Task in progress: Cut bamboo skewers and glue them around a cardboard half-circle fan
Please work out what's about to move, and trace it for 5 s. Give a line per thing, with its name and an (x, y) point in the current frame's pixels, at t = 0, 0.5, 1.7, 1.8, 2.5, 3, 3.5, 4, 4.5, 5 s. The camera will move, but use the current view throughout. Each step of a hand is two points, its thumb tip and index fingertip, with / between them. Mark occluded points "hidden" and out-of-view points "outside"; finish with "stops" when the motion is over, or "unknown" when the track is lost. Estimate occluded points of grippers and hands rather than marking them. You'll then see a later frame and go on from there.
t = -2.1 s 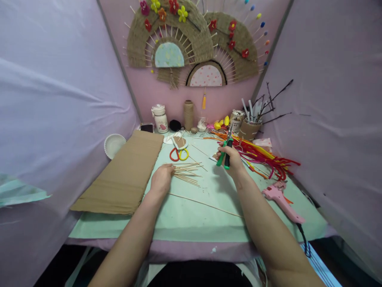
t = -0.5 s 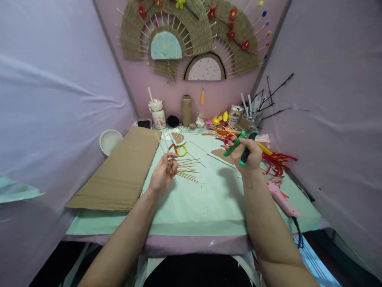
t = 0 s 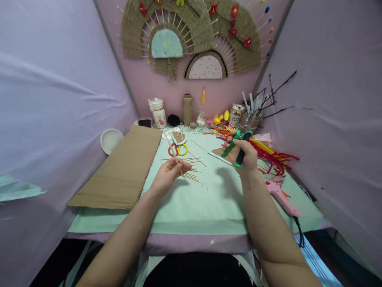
green and black pruning shears: (241, 141) (237, 141) (216, 153) (213, 159) (203, 165) (202, 163) (204, 162) (201, 163) (203, 143) (219, 141)
long bamboo skewer: (171, 139) (184, 139) (181, 139) (180, 139) (189, 140) (190, 139) (191, 139) (191, 140) (187, 160) (173, 159)
left hand: (184, 162)/(183, 165) (190, 174)/(191, 174) (185, 173)/(186, 174) (185, 172)/(186, 173) (184, 175)/(186, 176) (184, 175)/(186, 176) (185, 175)/(187, 176) (185, 175)/(187, 177) (185, 174)/(186, 176) (177, 164)/(181, 165)
right hand: (234, 141)/(236, 137) (231, 142)/(232, 136) (212, 170)/(210, 156) (214, 174)/(211, 161) (214, 177)/(212, 168) (212, 177)/(210, 167) (212, 175)/(211, 166) (210, 176)/(209, 166) (200, 152)/(201, 145) (213, 144)/(215, 141)

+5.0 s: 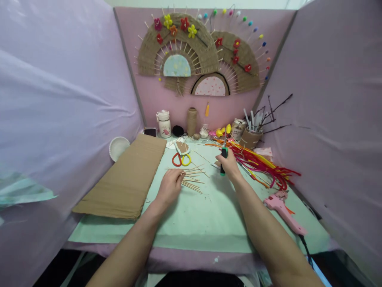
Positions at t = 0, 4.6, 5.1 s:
green and black pruning shears: (224, 153) (205, 147) (205, 147)
bunch of cut bamboo skewers: (190, 179) (166, 148) (191, 156)
left hand: (183, 174)/(187, 176) (179, 154)/(180, 160) (200, 164)/(199, 170)

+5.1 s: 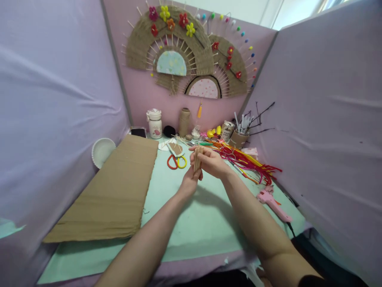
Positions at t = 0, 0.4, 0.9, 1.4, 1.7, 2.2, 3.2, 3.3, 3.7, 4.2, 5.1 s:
bunch of cut bamboo skewers: (197, 159) (202, 166) (182, 152) (165, 150) (163, 150) (187, 154) (193, 158) (194, 159) (195, 159) (197, 158) (193, 160)
cardboard half-circle with pale blue trim: (222, 168) (222, 168) (222, 168) (218, 166) (211, 170) (203, 204) stops
pink hot glue gun: (270, 202) (270, 202) (270, 202) (270, 202) (270, 202) (270, 202) (270, 202) (270, 202) (270, 202) (270, 202) (261, 185)
left hand: (202, 167)/(200, 173) (207, 175)/(205, 170) (191, 162)/(189, 168) (176, 156)/(175, 163) (175, 156)/(173, 162) (187, 166)/(187, 168) (187, 159)/(188, 158) (188, 159)/(189, 158) (191, 161)/(189, 160) (193, 158)/(192, 164) (193, 188)/(191, 185)
right hand: (196, 153)/(189, 151) (199, 163)/(196, 162) (203, 166)/(204, 158) (219, 172)/(225, 163) (213, 177)/(218, 162) (207, 183)/(206, 173) (215, 175)/(212, 176) (215, 176)/(213, 177) (220, 176)/(218, 176) (265, 187)/(263, 185) (261, 193)/(249, 189)

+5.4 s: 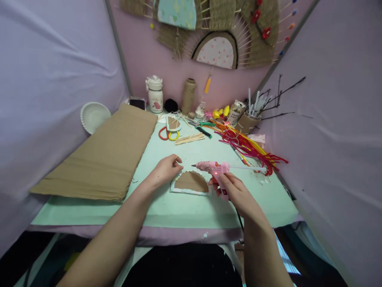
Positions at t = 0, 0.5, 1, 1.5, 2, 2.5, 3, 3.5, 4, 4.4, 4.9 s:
pink hot glue gun: (215, 170) (211, 172) (211, 172) (211, 174) (212, 175) (211, 176) (217, 174) (223, 176) (226, 177) stops
short bamboo skewer: hidden hidden hidden hidden hidden hidden hidden (177, 157) (191, 162) (191, 157) (192, 160)
left hand: (181, 167)/(182, 164) (181, 172)/(181, 168) (182, 172)/(181, 169) (182, 172)/(181, 169) (181, 173)/(181, 169) (181, 173)/(181, 169) (182, 170)/(180, 169) (181, 149)/(185, 153) (203, 152)/(199, 156) (196, 159)/(192, 159) (196, 161)/(192, 161)
right hand: (218, 172)/(211, 182) (213, 176)/(210, 186) (213, 175)/(211, 186) (213, 177)/(211, 189) (213, 179)/(212, 191) (213, 181)/(212, 192) (220, 178)/(217, 191) (227, 178)/(218, 189) stops

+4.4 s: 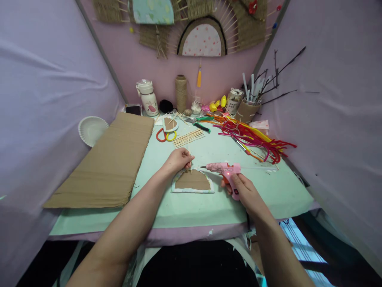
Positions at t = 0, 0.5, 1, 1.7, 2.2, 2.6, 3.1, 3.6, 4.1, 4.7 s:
pink hot glue gun: (227, 171) (227, 171) (228, 171) (229, 172) (231, 171) (230, 170) (230, 170) (230, 173) (244, 165) (244, 172)
right hand: (230, 173)/(222, 183) (229, 173)/(222, 183) (229, 173)/(222, 183) (229, 173)/(222, 183) (229, 173)/(222, 183) (229, 172)/(222, 183) (230, 173)/(221, 182) (230, 173)/(221, 182) (242, 167)/(244, 161) (196, 188)/(192, 184)

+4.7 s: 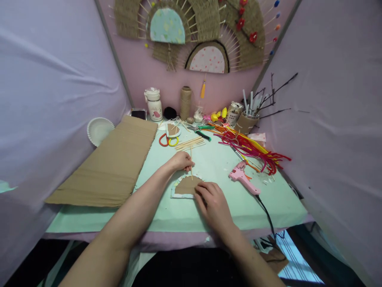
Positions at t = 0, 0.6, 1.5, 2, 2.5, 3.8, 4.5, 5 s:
right hand: (196, 193)/(192, 189) (197, 194)/(193, 190) (193, 194)/(193, 188) (194, 195)/(194, 188) (203, 155)/(200, 155) (187, 163)/(193, 159) stops

